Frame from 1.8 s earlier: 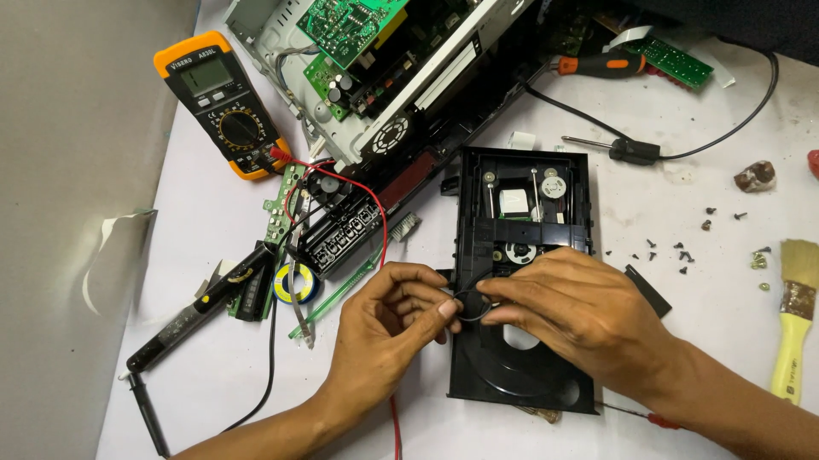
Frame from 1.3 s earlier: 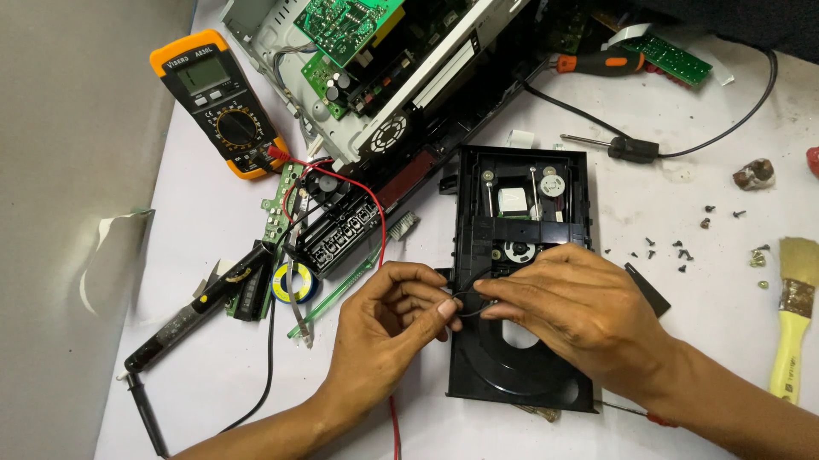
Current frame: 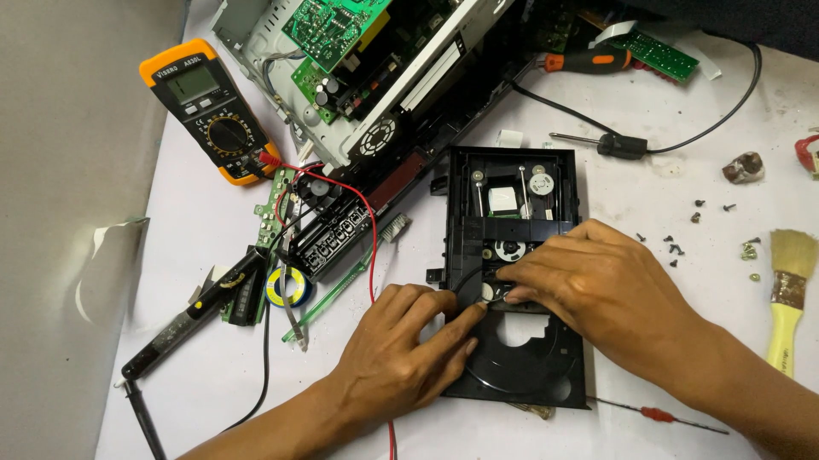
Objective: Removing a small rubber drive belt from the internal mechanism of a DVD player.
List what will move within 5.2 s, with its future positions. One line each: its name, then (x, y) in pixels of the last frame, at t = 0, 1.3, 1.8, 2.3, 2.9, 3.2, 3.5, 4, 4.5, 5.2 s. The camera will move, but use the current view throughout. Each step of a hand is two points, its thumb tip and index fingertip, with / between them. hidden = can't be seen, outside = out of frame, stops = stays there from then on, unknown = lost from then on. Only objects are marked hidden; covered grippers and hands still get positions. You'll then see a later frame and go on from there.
right hand: (510, 293)/(501, 272) (500, 298)/(489, 273) (506, 296)/(498, 282) (503, 297)/(502, 280) (503, 302)/(490, 268) (503, 292)/(490, 275) (495, 286)/(490, 274) (500, 289)/(488, 274) (504, 300)/(486, 276) (504, 304)/(487, 277)

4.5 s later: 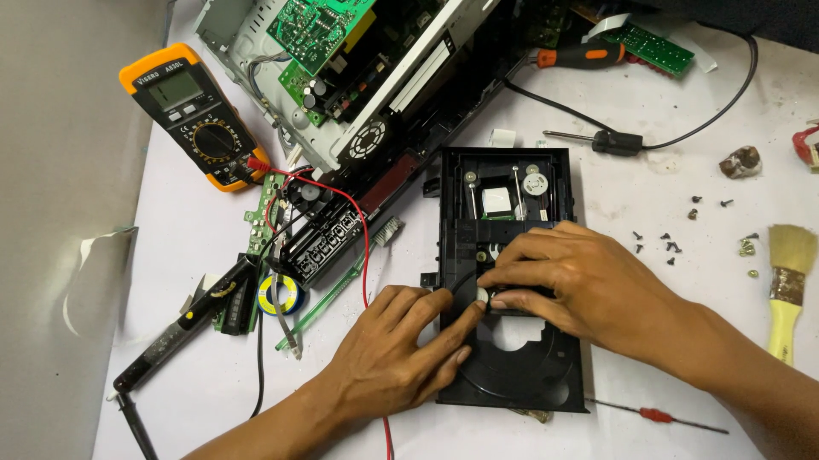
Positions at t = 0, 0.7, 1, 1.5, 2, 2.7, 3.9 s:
left hand: (469, 343)/(481, 308) (474, 346)/(480, 313) (475, 346)/(483, 311) (463, 329)/(475, 290) (471, 333)/(487, 296) (472, 327)/(484, 286) (445, 320)/(445, 296)
right hand: (500, 304)/(481, 280) (500, 308)/(482, 280) (498, 309)/(480, 280) (499, 295)/(475, 281) (534, 270)/(482, 282) (520, 280)/(492, 270) (503, 309)/(506, 297)

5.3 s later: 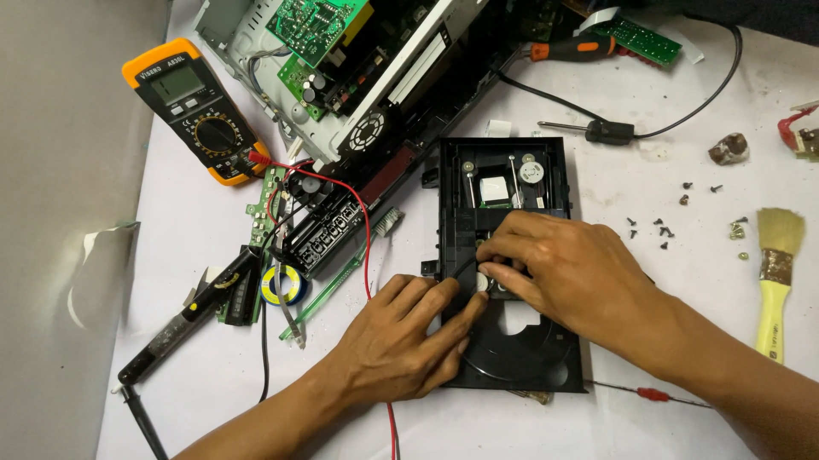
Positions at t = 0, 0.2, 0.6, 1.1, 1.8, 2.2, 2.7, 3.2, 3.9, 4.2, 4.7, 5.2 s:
left hand: (465, 336)/(482, 298) (466, 334)/(481, 297) (471, 328)/(482, 293) (474, 329)/(487, 299) (475, 330)/(485, 300) (466, 338)/(485, 316) (469, 343)/(494, 317) (462, 335)/(488, 333) (468, 336)/(486, 298) (472, 331)/(484, 294) (465, 339)/(476, 308) (453, 325)/(453, 307)
right hand: (483, 268)/(484, 254) (482, 268)/(487, 253) (486, 263)/(492, 255) (487, 258)/(491, 248) (486, 260)/(488, 253) (485, 257)/(490, 251) (493, 258)/(493, 251) (490, 253)/(496, 245) (487, 267)/(497, 269) (483, 264)/(493, 265) (490, 273)/(489, 269) (485, 277)/(489, 262)

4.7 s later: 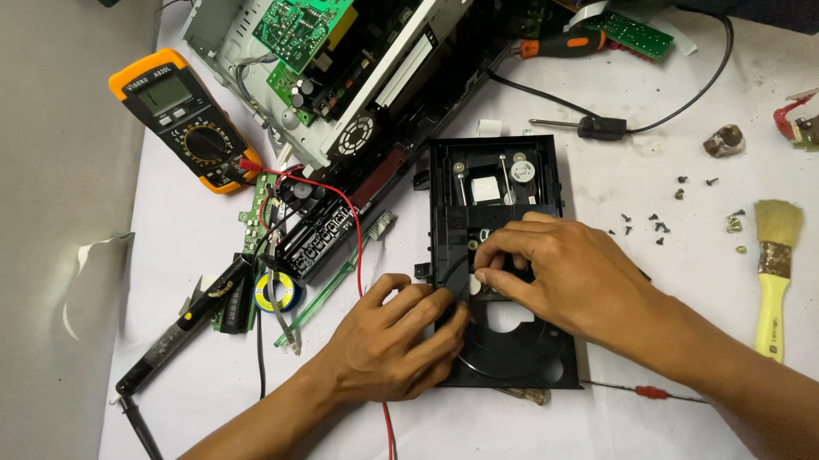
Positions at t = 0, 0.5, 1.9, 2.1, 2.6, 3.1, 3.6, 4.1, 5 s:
black plastic DVD drive disc tray: (503, 304) (503, 304) (502, 243) (501, 240) (500, 260) stops
left hand: (456, 342)/(466, 311) (443, 329)/(443, 311) (444, 317)/(448, 314) (447, 317)/(448, 311) (453, 328)/(450, 333) (455, 337)/(448, 345) (452, 336)/(450, 341) (448, 331)/(451, 338) (454, 336)/(449, 341)
right hand: (482, 275)/(481, 270) (476, 279)/(480, 264) (512, 234)/(501, 223) (511, 234)/(500, 223) (509, 243)/(495, 226) (497, 268)/(484, 242) (500, 265)/(485, 237) (486, 268)/(475, 236) (491, 277)/(468, 233)

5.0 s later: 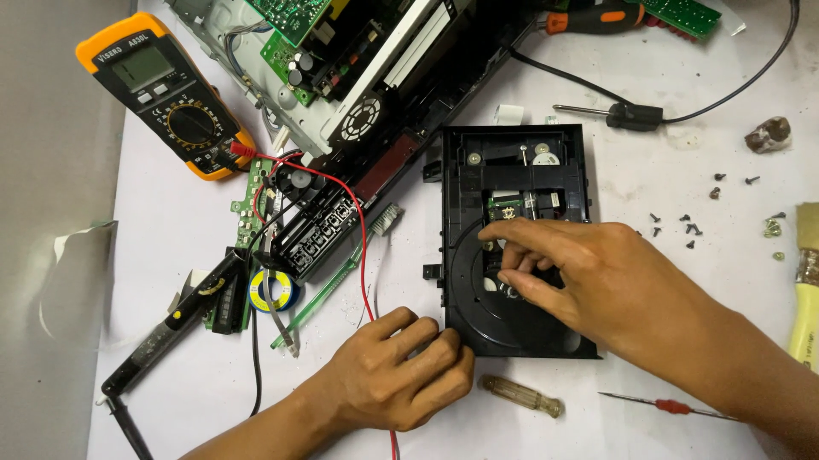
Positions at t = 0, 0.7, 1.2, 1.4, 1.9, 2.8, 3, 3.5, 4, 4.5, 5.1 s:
left hand: (469, 354)/(462, 357) (465, 356)/(464, 358) (469, 349)/(461, 356) (467, 347)/(463, 354) (467, 351)/(461, 357) (471, 361)/(462, 367) (467, 359)/(461, 367) (466, 350)/(458, 361) (463, 344)/(456, 357) (458, 335)/(456, 348) (458, 339)/(458, 345)
right hand: (508, 283)/(484, 234) (510, 288)/(475, 233) (499, 292)/(470, 231) (500, 287)/(473, 228) (505, 283)/(472, 224) (498, 284)/(467, 224) (500, 286)/(468, 222) (498, 283)/(470, 214) (502, 286)/(469, 221) (498, 282)/(470, 216) (509, 278)/(479, 214)

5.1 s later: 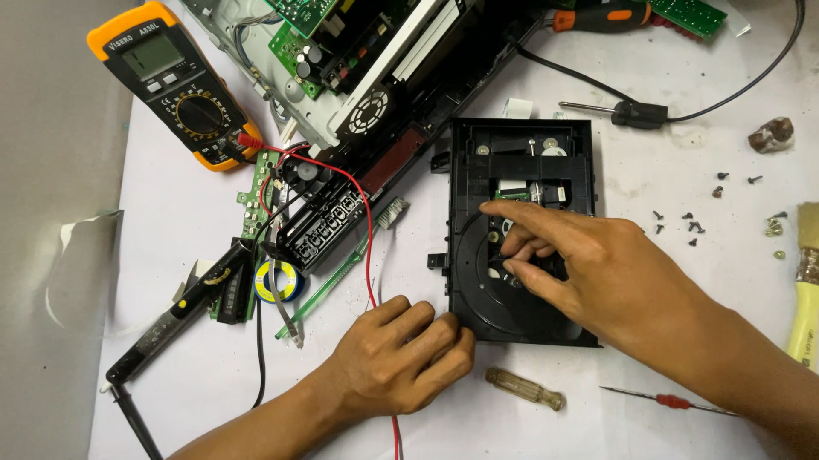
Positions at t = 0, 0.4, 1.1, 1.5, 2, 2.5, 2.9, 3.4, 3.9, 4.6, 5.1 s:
left hand: (463, 330)/(463, 336) (462, 327)/(462, 337) (464, 336)/(463, 342) (467, 338)/(463, 343) (469, 324)/(461, 335) (480, 348)/(457, 354) (475, 349)/(457, 351) (473, 348)/(463, 345) (478, 366)/(459, 367) (474, 361)/(459, 363) (472, 361)/(458, 363)

